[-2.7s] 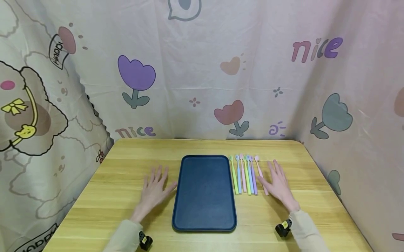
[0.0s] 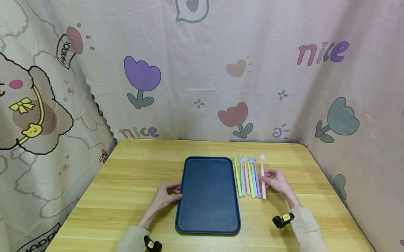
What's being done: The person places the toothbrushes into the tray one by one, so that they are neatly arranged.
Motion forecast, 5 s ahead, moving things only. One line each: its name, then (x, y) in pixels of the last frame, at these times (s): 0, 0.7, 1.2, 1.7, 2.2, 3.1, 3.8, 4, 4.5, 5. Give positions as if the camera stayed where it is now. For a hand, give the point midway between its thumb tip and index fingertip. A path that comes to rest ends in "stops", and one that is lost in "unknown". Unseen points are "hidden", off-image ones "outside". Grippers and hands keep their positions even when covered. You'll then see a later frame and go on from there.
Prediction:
pink toothbrush: (263, 177) (240, 178) (223, 181) (209, 183) (200, 185) (196, 187) (193, 187) stops
right hand: (259, 178) (236, 178) (218, 181) (204, 184) (195, 186) (190, 187) (188, 188) stops

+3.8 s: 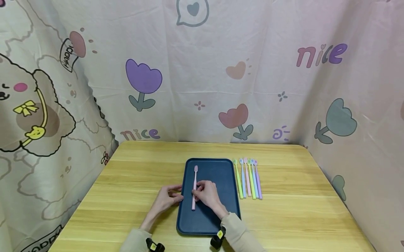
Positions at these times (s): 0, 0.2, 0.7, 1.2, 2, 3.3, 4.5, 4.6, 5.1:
right hand: (189, 190) (188, 190) (187, 190) (187, 190) (203, 184) (258, 181) (257, 182) stops

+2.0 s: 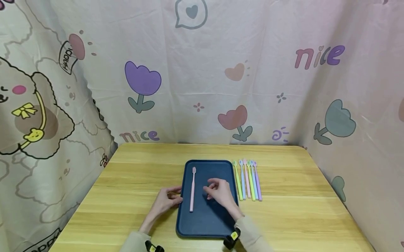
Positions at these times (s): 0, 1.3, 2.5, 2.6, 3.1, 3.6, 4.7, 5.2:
purple toothbrush: (258, 181) (257, 181) (259, 182) (259, 182) (259, 182) (261, 182) (243, 182) (228, 184)
right hand: (202, 185) (258, 182) (257, 184) (257, 184) (257, 186) (259, 185) (238, 186) (224, 187)

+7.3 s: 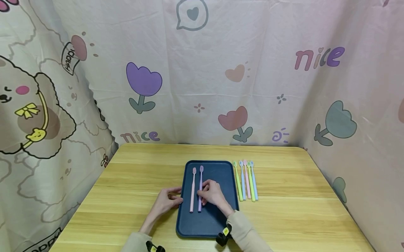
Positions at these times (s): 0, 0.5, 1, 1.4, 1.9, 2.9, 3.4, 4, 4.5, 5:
right hand: (195, 192) (194, 190) (194, 190) (194, 190) (194, 190) (193, 191) (193, 191) (210, 186) (244, 181) (254, 182)

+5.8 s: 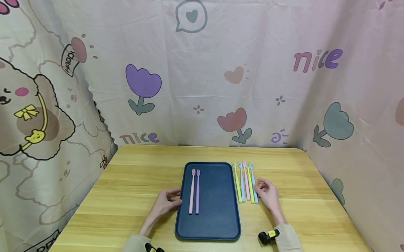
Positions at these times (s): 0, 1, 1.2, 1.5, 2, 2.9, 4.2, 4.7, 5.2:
light blue toothbrush: (254, 183) (255, 184) (255, 184) (255, 185) (256, 185) (256, 184) (224, 188) (215, 190) (208, 191)
right hand: (253, 185) (252, 188) (252, 188) (252, 188) (253, 188) (254, 188) (219, 190) (209, 190) (203, 192)

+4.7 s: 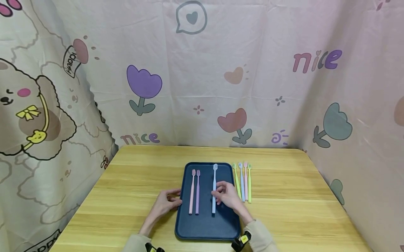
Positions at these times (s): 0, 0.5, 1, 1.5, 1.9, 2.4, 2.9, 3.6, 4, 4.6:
light blue toothbrush: (215, 189) (208, 190) (205, 190) stops
right hand: (209, 190) (203, 192) (200, 193) (199, 192) (199, 193) (199, 193) (199, 193) (199, 193) (199, 193) (202, 189)

